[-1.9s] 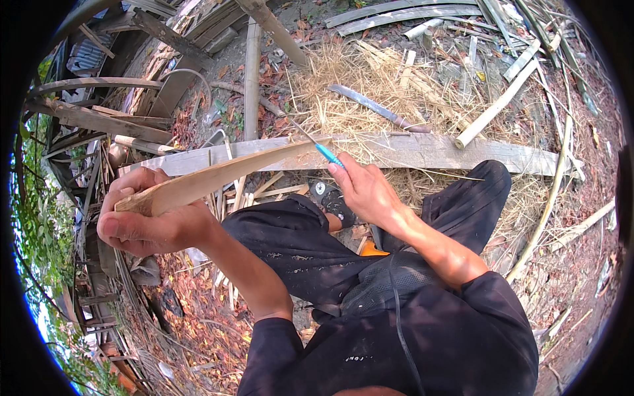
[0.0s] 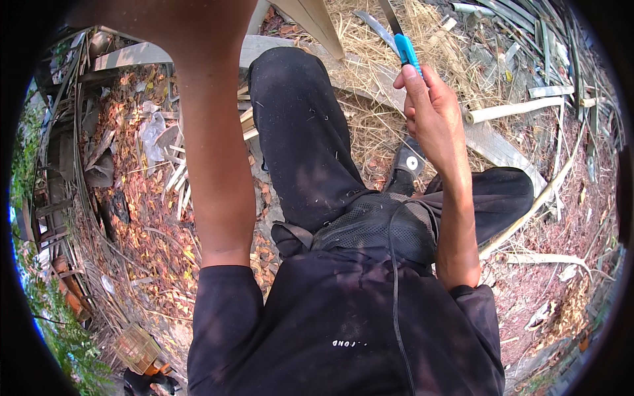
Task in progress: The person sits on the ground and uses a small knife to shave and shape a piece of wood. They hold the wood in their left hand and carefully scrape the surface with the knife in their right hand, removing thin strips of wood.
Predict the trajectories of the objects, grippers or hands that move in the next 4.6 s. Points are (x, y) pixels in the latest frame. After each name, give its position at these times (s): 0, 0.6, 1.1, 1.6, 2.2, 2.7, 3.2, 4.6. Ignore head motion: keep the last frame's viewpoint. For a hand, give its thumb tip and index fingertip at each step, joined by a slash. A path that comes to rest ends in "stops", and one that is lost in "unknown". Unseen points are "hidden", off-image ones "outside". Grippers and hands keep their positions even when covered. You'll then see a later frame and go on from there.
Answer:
tapered flat piece of wood: hidden outside (235, 2) outside outside outside outside outside
small knife with blue handle: (401, 42) (372, 33) (336, 63) (318, 54) (315, 41) (345, 64) (341, 61) (351, 76)
right hand: (408, 70)/(402, 88) (388, 71)/(387, 95) (350, 83)/(355, 98) (336, 72)/(341, 86) (332, 64)/(336, 77) (350, 71)/(352, 87) (343, 72)/(345, 86) (352, 80)/(357, 91)

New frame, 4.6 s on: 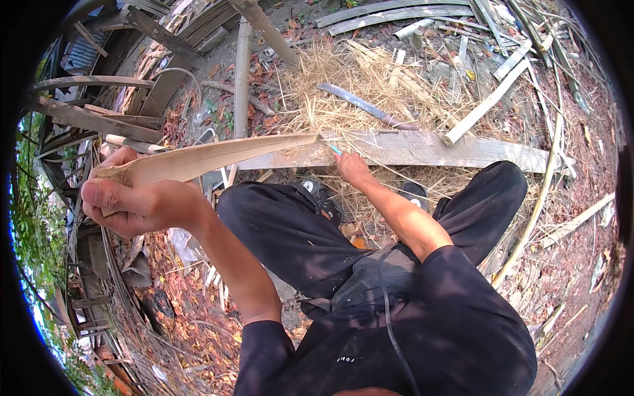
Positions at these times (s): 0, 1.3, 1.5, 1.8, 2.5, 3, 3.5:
tapered flat piece of wood: (210, 156) (195, 164) (200, 159) (205, 156) (186, 170) (185, 177) (182, 173)
small knife with blue handle: (334, 148) (293, 132) (315, 136) (341, 155) (392, 180) (385, 175) (353, 145)
left hand: (80, 190)/(105, 167) (90, 174)/(115, 158) (94, 177)/(116, 160) (96, 176)/(116, 157) (86, 197)/(110, 182) (85, 202)/(107, 184) (84, 202)/(102, 184)
right hand: (335, 153)/(344, 159) (307, 148)/(317, 152) (314, 147)/(325, 154) (343, 160)/(352, 161) (407, 197)/(412, 191) (406, 194)/(405, 186) (447, 90)/(459, 22)

